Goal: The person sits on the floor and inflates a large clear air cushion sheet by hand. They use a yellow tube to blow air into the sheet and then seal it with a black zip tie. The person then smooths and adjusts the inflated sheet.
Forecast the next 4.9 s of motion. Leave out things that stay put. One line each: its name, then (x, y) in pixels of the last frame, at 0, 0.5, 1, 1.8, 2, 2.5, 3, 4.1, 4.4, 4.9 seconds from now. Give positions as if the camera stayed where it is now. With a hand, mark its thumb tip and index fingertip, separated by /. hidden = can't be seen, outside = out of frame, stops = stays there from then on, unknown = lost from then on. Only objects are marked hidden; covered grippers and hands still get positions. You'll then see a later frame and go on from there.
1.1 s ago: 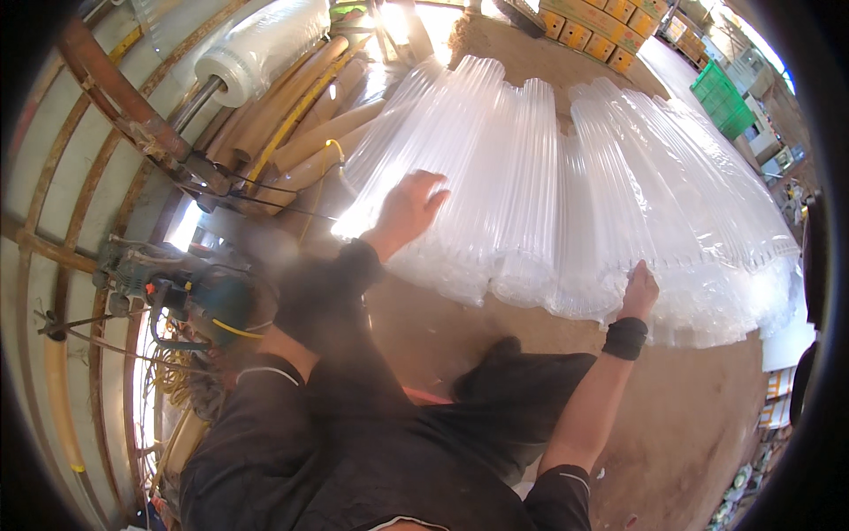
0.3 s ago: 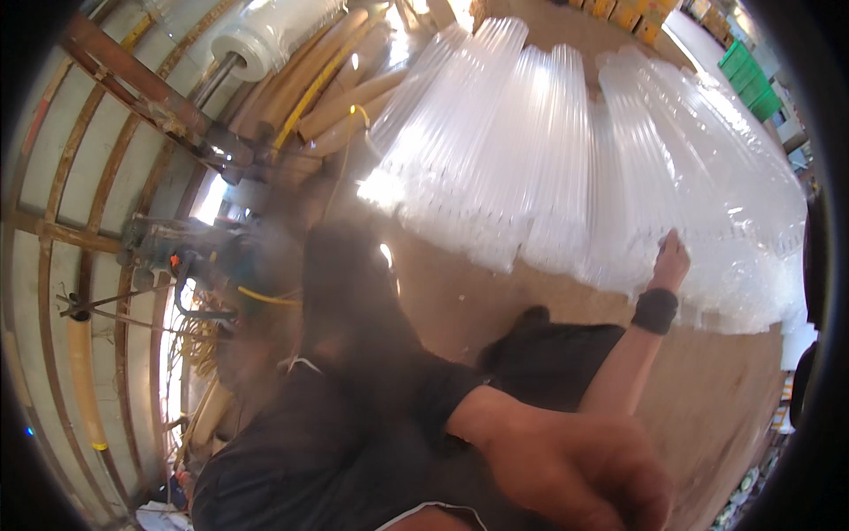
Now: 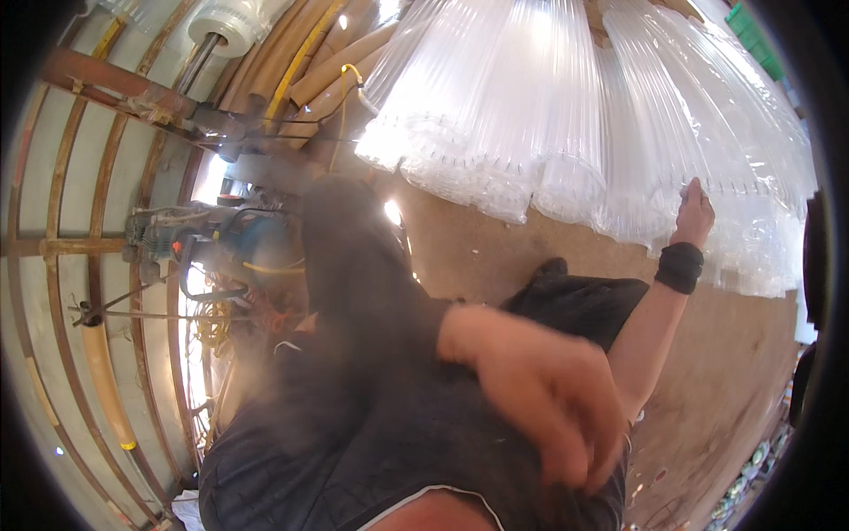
clear air cushion sheet: (597, 113) (606, 111) (621, 116) (653, 127) (653, 127) (637, 121) (630, 112) (623, 113) (621, 114) (613, 111)
left hand: (567, 456)/(580, 455) (474, 162)/(492, 178) (498, 156)/(483, 171) (495, 139)/(473, 118) (490, 131)/(473, 115) (511, 129)/(482, 128) (508, 124)/(485, 134) (530, 144)/(495, 142) (516, 142)/(493, 138) (485, 101)/(462, 52)
right hand: (696, 179)/(682, 191) (692, 178)/(678, 191) (688, 176)/(674, 189) (677, 165)/(662, 179) (673, 164)/(660, 179) (677, 168)/(662, 181) (679, 167)/(664, 180) (680, 167)/(667, 180) stops

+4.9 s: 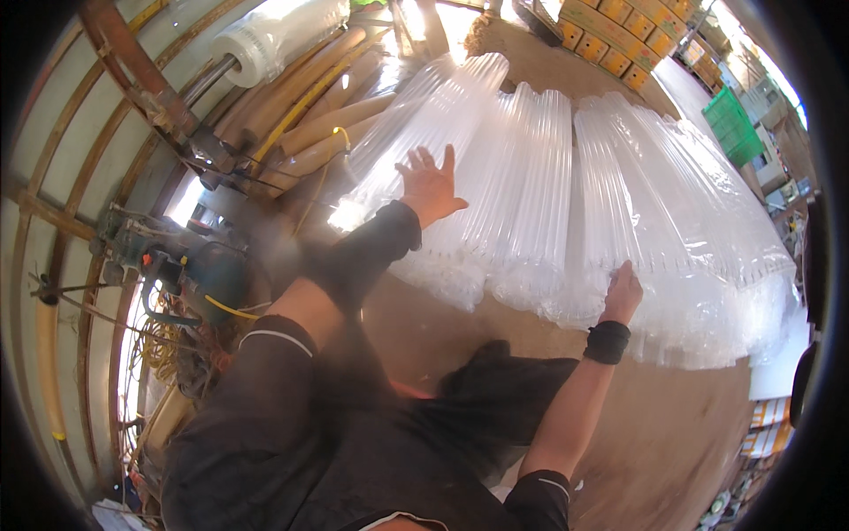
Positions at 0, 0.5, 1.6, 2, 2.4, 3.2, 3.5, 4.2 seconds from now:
clear air cushion sheet: (570, 212) (562, 205) (600, 222) (581, 217) (562, 213) (527, 201) (533, 196) (540, 197)
left hand: (457, 192)/(447, 144) (471, 210)/(451, 181) (456, 205)/(434, 175) (430, 175)/(412, 155) (451, 209)/(444, 200) (416, 219)/(407, 226) (391, 237)/(383, 244) (389, 191)/(385, 186)
right hand: (630, 262)/(613, 278) (632, 264)/(619, 280) (607, 259)/(601, 274) (600, 270)/(602, 274) (614, 266)/(617, 270) (629, 265)/(647, 278) (628, 267)/(645, 275) (619, 263)/(640, 268)

